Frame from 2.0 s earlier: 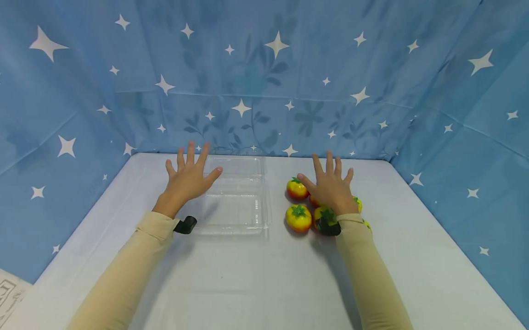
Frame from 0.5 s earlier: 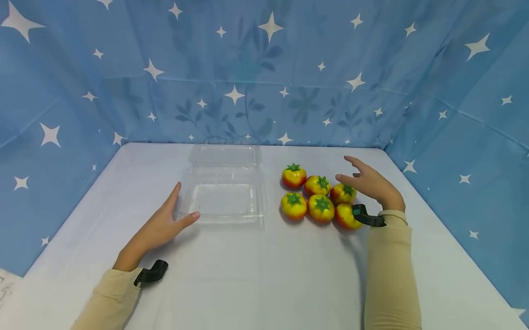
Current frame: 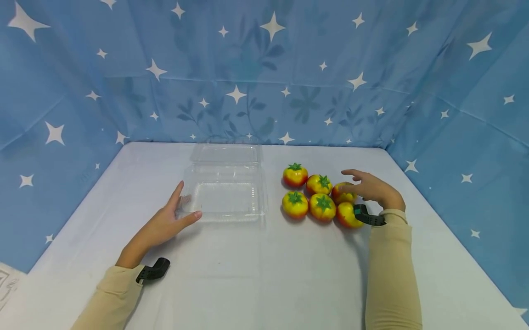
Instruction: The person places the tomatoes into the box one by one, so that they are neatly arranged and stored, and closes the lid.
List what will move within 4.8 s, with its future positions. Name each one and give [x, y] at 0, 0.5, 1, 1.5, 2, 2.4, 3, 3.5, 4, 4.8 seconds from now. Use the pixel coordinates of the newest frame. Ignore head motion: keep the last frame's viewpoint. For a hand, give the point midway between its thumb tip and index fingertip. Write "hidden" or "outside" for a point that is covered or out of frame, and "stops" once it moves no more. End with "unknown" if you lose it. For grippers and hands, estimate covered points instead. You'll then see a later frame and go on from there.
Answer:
red and yellow tomato: [344, 193] [344, 193] [347, 190] [347, 172] [334, 152] [301, 136] [250, 134] [226, 150] [210, 165] [202, 180]
right hand: [344, 182] [342, 190] [349, 188] [354, 166] [337, 142] [305, 132] [255, 129] [232, 146] [216, 163] [208, 177]

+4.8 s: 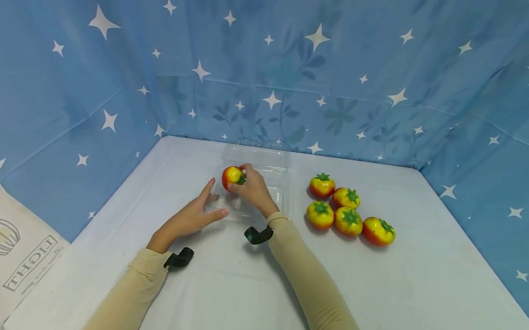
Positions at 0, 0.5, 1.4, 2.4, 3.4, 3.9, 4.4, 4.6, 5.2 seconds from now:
red and yellow tomato: [379, 232] [379, 232] [379, 232] [379, 232] [379, 232] [379, 232] [379, 232] [378, 231] [390, 225]
right hand: [237, 177] [237, 178] [241, 176] [300, 162] [367, 188] [369, 204] [372, 222] [373, 228] [388, 218]

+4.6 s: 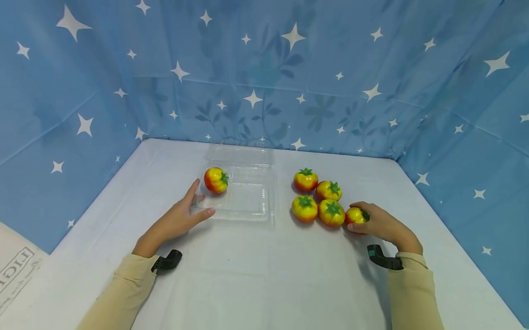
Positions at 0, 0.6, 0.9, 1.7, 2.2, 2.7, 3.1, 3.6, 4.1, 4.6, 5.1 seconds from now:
red and yellow tomato: [358, 220] [368, 214] [373, 206] [321, 159] [274, 156] [244, 168] [221, 186] [210, 196] stops
right hand: [353, 218] [368, 208] [375, 198] [323, 150] [275, 148] [243, 162] [220, 181] [212, 190] [212, 194] [213, 193] [227, 178]

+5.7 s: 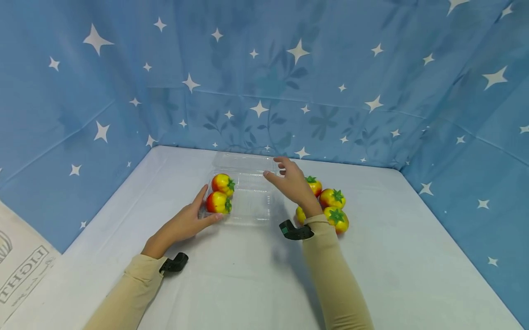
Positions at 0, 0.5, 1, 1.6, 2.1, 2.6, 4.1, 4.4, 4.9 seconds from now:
red and yellow tomato: [332, 200] [332, 200] [332, 200] [332, 200] [331, 198] [332, 198] [311, 169] [300, 166] [278, 167]
right hand: [273, 166] [302, 163] [324, 166] [327, 182] [330, 191] [330, 195] [310, 166] [299, 163] [277, 163]

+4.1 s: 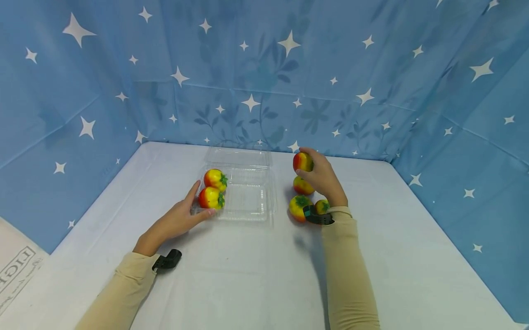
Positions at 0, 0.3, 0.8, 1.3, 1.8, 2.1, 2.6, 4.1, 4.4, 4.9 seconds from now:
red and yellow tomato: [303, 163] [292, 160] [270, 162] [254, 165] [241, 169] [237, 171] [232, 175] [236, 181] stops
right hand: [303, 160] [292, 157] [270, 158] [255, 161] [242, 166] [238, 169] [232, 173] [238, 179] [239, 177] [252, 167]

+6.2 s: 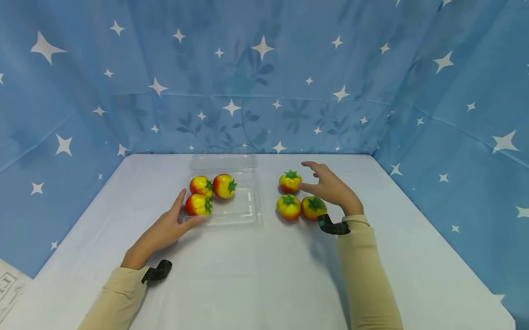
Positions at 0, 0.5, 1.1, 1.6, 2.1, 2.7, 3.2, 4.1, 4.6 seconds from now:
red and yellow tomato: [313, 208] [313, 208] [317, 206] [316, 184] [297, 173] [247, 173] [227, 193] [222, 204] [222, 203]
right hand: [304, 176] [310, 200] [312, 206] [312, 183] [292, 169] [244, 171] [227, 191] [222, 201] [223, 198]

